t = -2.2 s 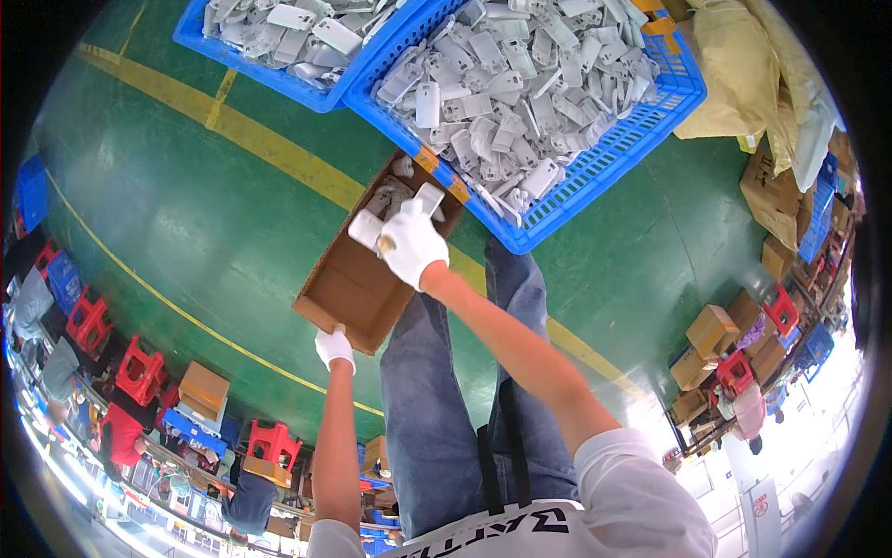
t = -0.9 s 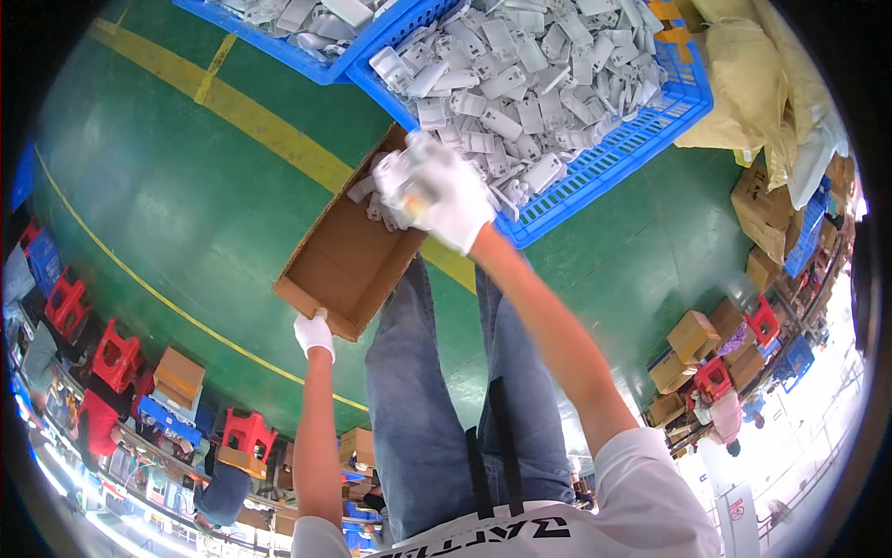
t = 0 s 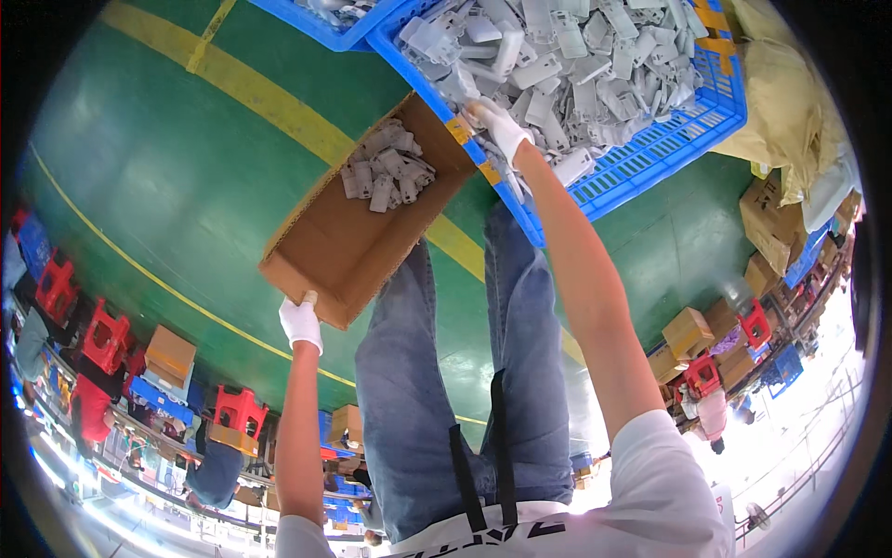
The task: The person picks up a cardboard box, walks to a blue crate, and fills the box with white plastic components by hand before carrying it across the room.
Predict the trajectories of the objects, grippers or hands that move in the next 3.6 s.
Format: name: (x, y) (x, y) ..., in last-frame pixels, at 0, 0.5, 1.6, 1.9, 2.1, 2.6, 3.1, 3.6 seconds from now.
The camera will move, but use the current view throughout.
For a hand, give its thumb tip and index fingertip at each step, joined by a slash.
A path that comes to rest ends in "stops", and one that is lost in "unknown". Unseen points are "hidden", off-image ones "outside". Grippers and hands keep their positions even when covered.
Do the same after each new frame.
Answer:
brown cardboard box: (368, 212) (340, 216) (341, 172) (329, 176) (328, 174) (324, 183) stops
handful of white plastic components: (463, 95) (414, 111) hidden hidden hidden hidden hidden hidden
handful of white plastic components: hidden hidden (474, 59) (460, 63) (473, 65) (442, 105) hidden hidden
left hand: (309, 292)/(302, 282) (302, 283)/(292, 272) (278, 247)/(272, 237) (273, 247)/(265, 237) (270, 248)/(263, 237) (274, 262)/(266, 250) (281, 268)/(273, 254) (286, 275)/(275, 260)
right hand: (467, 107)/(462, 103) (419, 189)/(419, 181) (478, 49)/(504, 43) (464, 84)/(473, 58) (472, 92)/(471, 62) (451, 118)/(446, 91) (433, 122)/(419, 91) (468, 82)/(461, 82)

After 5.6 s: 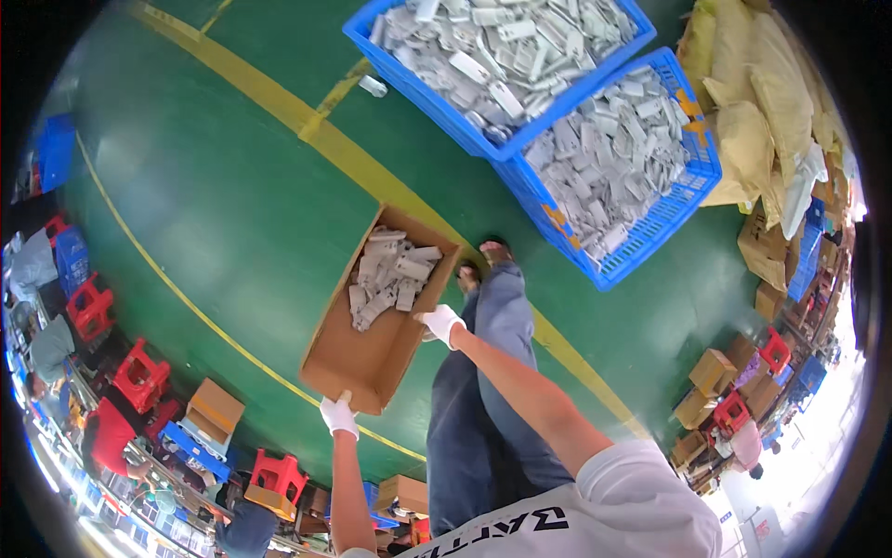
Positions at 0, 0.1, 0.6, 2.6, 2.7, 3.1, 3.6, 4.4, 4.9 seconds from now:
brown cardboard box: (379, 310) (327, 305) (229, 306) (545, 335) (543, 343) (552, 284) (585, 248) (591, 252) (577, 270)
left hand: (344, 394)/(333, 383) (306, 394)/(297, 384) (208, 375)/(199, 370) (483, 237)/(486, 223) (486, 246)/(489, 232) (470, 202)/(462, 192) (486, 176)/(465, 162) (545, 190)/(561, 177) (544, 215)/(552, 204)
right hand: (411, 316)/(412, 317) (388, 291)/(385, 293) (388, 160)/(383, 156) (520, 398)/(507, 394) (517, 404)/(506, 400) (555, 361)/(549, 365) (595, 339)/(593, 347) (598, 350)/(592, 356) (589, 356)/(582, 360)

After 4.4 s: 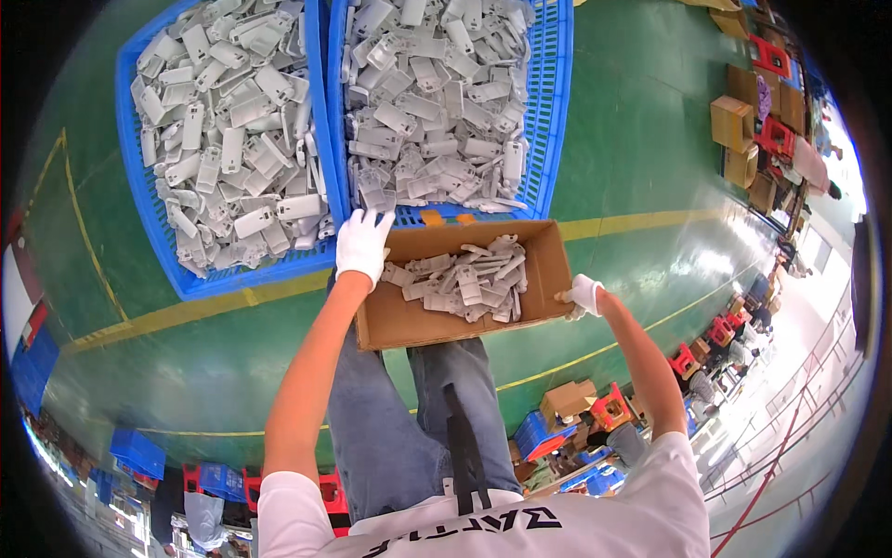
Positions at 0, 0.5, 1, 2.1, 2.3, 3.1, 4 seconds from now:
left hand: (387, 245)/(388, 218) (413, 247)/(411, 229) (401, 252)/(408, 225) (396, 239)/(402, 225) (402, 243)/(404, 227) (388, 172)/(376, 166) (446, 303)/(435, 277)
right hand: (557, 301)/(558, 301) (554, 306)/(553, 306) (520, 246)/(525, 212) (504, 237)/(501, 215) (503, 237)/(503, 220) (478, 165)/(485, 152) (474, 295)/(464, 281)

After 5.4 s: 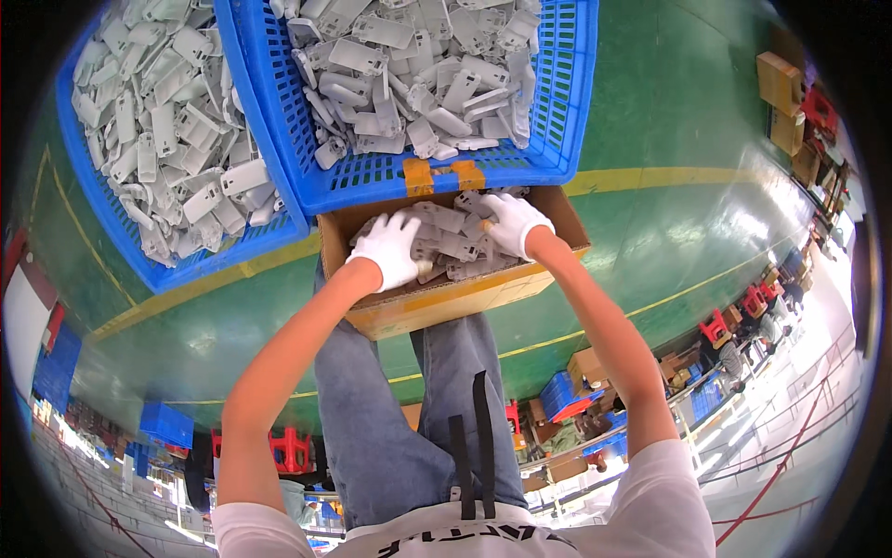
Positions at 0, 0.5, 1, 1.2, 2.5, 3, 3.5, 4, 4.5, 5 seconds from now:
handful of white plastic components: hidden hidden (422, 150) (469, 217) hidden hidden hidden hidden hidden hidden
handful of white plastic components: hidden hidden hidden hidden hidden hidden hidden (406, 130) (425, 148) (450, 256)
left hand: (427, 263)/(415, 226) (367, 96)/(332, 78) (431, 128)/(415, 132) (472, 213)/(465, 190) (428, 216)/(430, 216) (450, 268)/(459, 238) (419, 196)/(400, 200) (382, 114)/(353, 115) (426, 121)/(420, 121) (435, 269)/(429, 244)
right hand: (485, 225)/(483, 203) (475, 79)/(492, 68) (429, 171)/(427, 148) (473, 243)/(452, 213) (457, 231)/(461, 229) (491, 210)/(493, 206) (504, 93)/(519, 74) (432, 104)/(434, 106) (425, 123)/(418, 128) (478, 248)/(475, 234)

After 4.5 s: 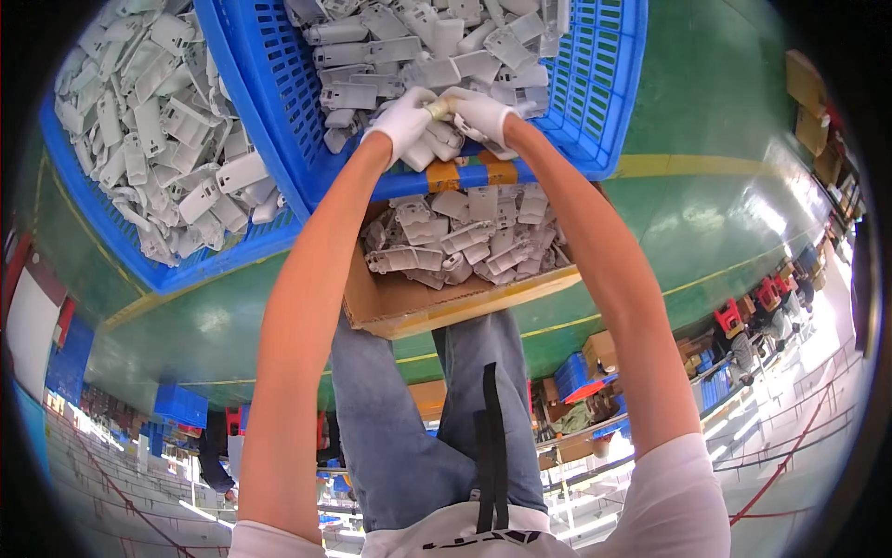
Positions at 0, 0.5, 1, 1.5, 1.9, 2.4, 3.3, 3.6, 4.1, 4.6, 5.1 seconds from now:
handful of white plastic components: (443, 134) (472, 255) hidden hidden hidden hidden hidden hidden hidden hidden hidden
handful of white plastic components: hidden hidden (444, 90) (449, 162) (476, 238) hidden hidden hidden hidden hidden hidden
handful of white plastic components: hidden hidden hidden hidden hidden (450, 115) (478, 210) hidden hidden hidden hidden
handful of white plastic components: hidden hidden hidden hidden hidden hidden hidden hidden (462, 105) (441, 128) (454, 202)
left hand: (444, 105)/(437, 104) (456, 270)/(449, 242) (388, 78)/(358, 77) (426, 162)/(414, 155) (426, 220)/(422, 214) (402, 95)/(377, 100) (428, 254)/(440, 204) (352, 72)/(320, 57) (421, 90)/(408, 82) (444, 117)/(436, 105) (432, 236)/(428, 234)
right hand: (443, 107)/(435, 112) (502, 245)/(498, 229) (487, 66)/(499, 51) (451, 130)/(464, 143) (514, 247)/(508, 242) (499, 95)/(510, 83) (514, 232)/(517, 205) (532, 53)/(542, 44) (502, 98)/(522, 78) (444, 155)/(445, 142) (493, 218)/(490, 207)

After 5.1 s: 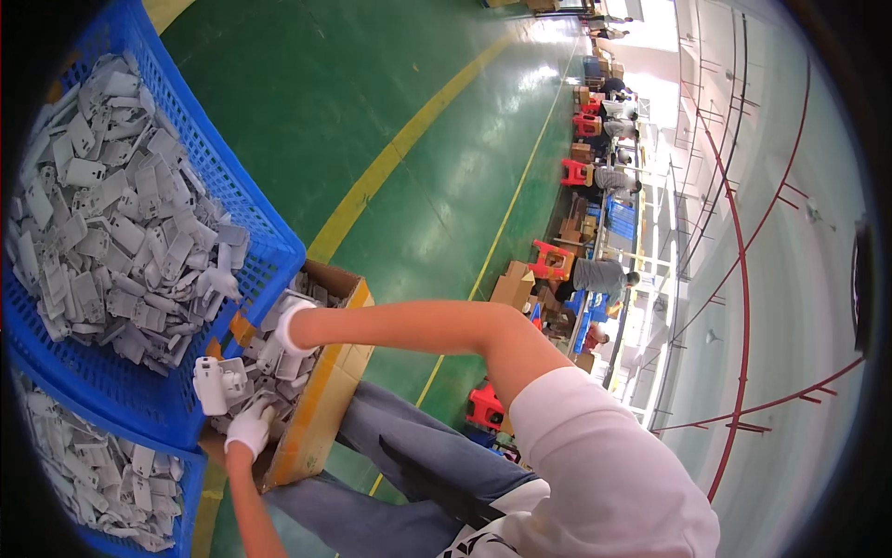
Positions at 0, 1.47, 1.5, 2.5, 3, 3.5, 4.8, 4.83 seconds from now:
handful of white plastic components: hidden hidden hidden (216, 330) (282, 381) hidden hidden hidden
left hand: (267, 406)/(267, 403) (277, 413)/(271, 409) (275, 420)/(271, 418) (199, 317)/(202, 317) (277, 413)/(267, 404) (115, 351)/(132, 343) (142, 350)/(142, 365) (139, 347)/(139, 365)
right hand: (279, 364)/(273, 355) (280, 366)/(270, 357) (286, 364)/(276, 354) (215, 336)/(208, 326) (298, 348)/(301, 328) (147, 288)/(152, 260) (209, 248)/(205, 228) (199, 247)/(198, 224)

